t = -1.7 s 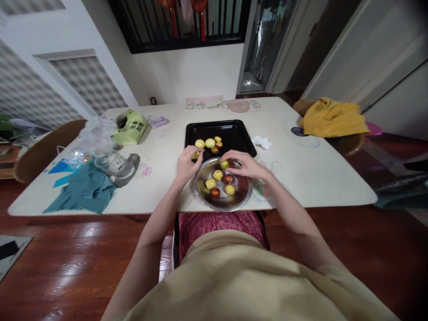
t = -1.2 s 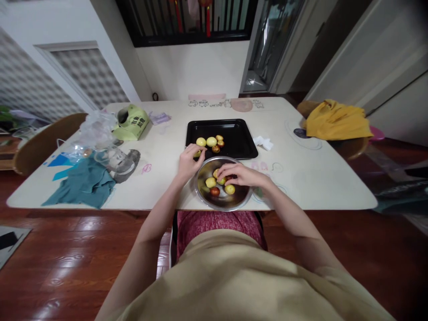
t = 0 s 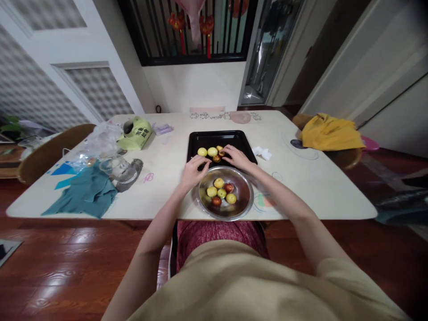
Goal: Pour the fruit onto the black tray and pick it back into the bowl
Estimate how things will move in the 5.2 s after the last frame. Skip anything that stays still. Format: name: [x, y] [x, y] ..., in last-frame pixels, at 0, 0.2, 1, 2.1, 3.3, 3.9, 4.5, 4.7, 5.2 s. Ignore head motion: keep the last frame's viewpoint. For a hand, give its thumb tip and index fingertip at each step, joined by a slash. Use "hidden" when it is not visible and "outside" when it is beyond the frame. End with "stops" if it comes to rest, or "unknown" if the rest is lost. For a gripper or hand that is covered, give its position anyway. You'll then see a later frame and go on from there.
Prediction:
yellow-red mottled jujube: [221, 153] [225, 154] [235, 187] [232, 197] stops
red-brown jujube: [217, 159] [217, 159] [217, 159] [217, 159] hidden [214, 162] [223, 169] [232, 182] [235, 188]
left hand: [209, 163]/[211, 165] [210, 163]/[211, 165] [210, 163]/[212, 165] [216, 160]/[220, 158] [216, 163]/[219, 163] [217, 164]/[219, 166] [227, 176]/[229, 168] [234, 189]/[240, 183] [233, 193]/[243, 189]
right hand: [223, 159]/[219, 154] [224, 160]/[222, 156] [236, 194]/[230, 188] [244, 190]/[239, 188] [249, 191]/[239, 193] stops

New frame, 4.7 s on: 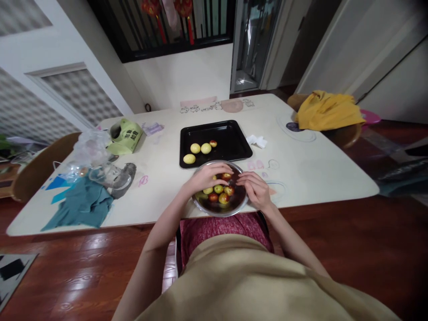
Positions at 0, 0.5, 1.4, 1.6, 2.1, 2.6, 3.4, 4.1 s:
orange-yellow jujube: [213, 143] [213, 143] [213, 143] [213, 143] [213, 143] [219, 146] [224, 192] [213, 202]
left hand: [229, 183]/[235, 176] [230, 187]/[239, 181] [211, 183]/[216, 181] stops
right hand: [245, 183]/[235, 187] [245, 183]/[234, 187] [242, 162]/[236, 166] [228, 151]/[223, 148] [216, 147]/[209, 143] [219, 150]/[217, 145] [224, 198]/[218, 190] [214, 205]/[205, 206]

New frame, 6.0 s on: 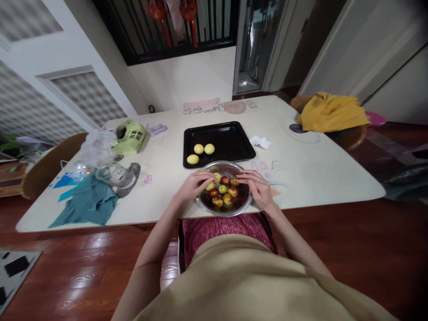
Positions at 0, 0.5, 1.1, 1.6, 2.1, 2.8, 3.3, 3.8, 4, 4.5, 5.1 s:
oval yellow fruit: [193, 159] [193, 159] [194, 159] [196, 159] [201, 159] [217, 178] [218, 181] stops
left hand: [213, 180]/[219, 183] [204, 167]/[208, 164] [198, 163]/[197, 154] [199, 159]/[199, 154] [207, 161]/[204, 153] [224, 187]/[224, 174] [222, 184]/[223, 175] [216, 175]/[219, 177] stops
right hand: [248, 181]/[235, 182] [249, 181]/[236, 182] [248, 181]/[236, 182] [249, 181]/[236, 183] [249, 181]/[236, 183] [248, 181]/[236, 183] [249, 181]/[236, 183] [252, 177]/[238, 180] [244, 161]/[234, 165] [211, 152]/[207, 146] [213, 155]/[209, 147]

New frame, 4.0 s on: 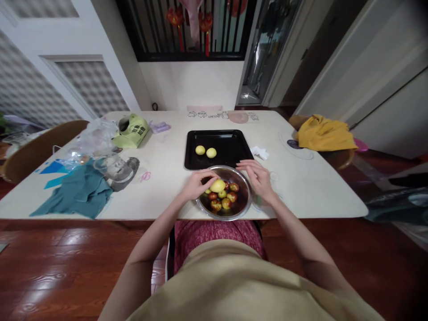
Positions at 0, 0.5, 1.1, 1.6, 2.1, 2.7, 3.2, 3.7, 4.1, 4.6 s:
round yellow fruit: [211, 152] [211, 153] [214, 154] [227, 153] [235, 180] [231, 190] stops
round yellow fruit: [200, 150] [200, 150] [200, 150] [200, 150] [200, 150] [200, 150] [200, 150] [201, 151] [200, 152] [212, 173]
left hand: [218, 179]/[220, 181] [218, 179]/[220, 182] [217, 178]/[220, 182] [217, 178]/[220, 182] [217, 178]/[220, 181] [217, 178]/[219, 181] [208, 159]/[211, 152] [201, 156]/[206, 148] [201, 156]/[205, 149] [217, 179]/[220, 167]
right hand: [246, 168]/[235, 171] [212, 156]/[209, 150] [214, 159]/[211, 151] [226, 159]/[225, 149] [235, 188]/[231, 175] [231, 198]/[225, 183] [251, 185]/[244, 180] stops

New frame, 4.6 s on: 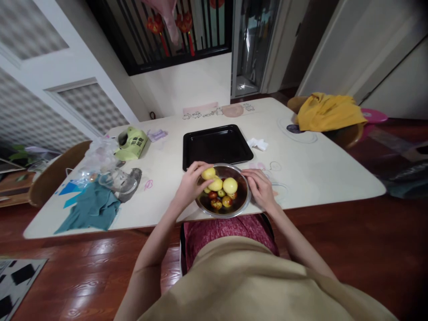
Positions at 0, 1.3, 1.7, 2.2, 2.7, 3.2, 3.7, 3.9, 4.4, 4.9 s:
stainless steel bowl: [222, 191] [222, 191] [222, 190] [222, 189] [222, 190] [223, 190] [223, 189] [224, 190] [220, 156] [208, 141]
round yellow fruit: [230, 185] [230, 185] [230, 185] [230, 185] [230, 185] [231, 185] [231, 184] [231, 185] [226, 150] hidden
round yellow fruit: [208, 173] [220, 195] [220, 195] [220, 195] [220, 195] [220, 195] [220, 195] [221, 194] [218, 160] [208, 158]
left hand: [214, 178]/[215, 166] [195, 174]/[200, 167] [202, 181]/[210, 174] [203, 182]/[211, 174] [203, 183]/[212, 174] [203, 183]/[212, 175] [203, 183]/[212, 174] [213, 189]/[219, 176] [227, 171]/[221, 144] [210, 160]/[203, 142]
right hand: [249, 177]/[239, 176] [249, 178]/[240, 176] [249, 178]/[239, 176] [249, 177]/[240, 176] [249, 177]/[240, 176] [249, 177]/[240, 176] [246, 178]/[242, 175] [238, 188]/[238, 189] [235, 151]/[236, 154] [216, 132]/[217, 135]

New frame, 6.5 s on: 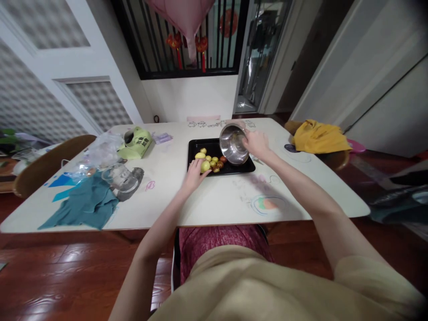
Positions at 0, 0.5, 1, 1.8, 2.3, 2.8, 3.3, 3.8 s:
stainless steel bowl: hidden [234, 184] [223, 203] stops
round yellow fruit: [205, 166] [203, 166] [204, 155] [199, 156] [198, 169] stops
dark red jujube: [223, 160] [223, 160] [223, 160] [227, 162] [231, 173] [226, 197] stops
left hand: [211, 169]/[208, 161] [207, 168]/[204, 161] [207, 158]/[202, 152] [203, 161]/[197, 157] [205, 169]/[206, 165] [209, 187]/[213, 193] stops

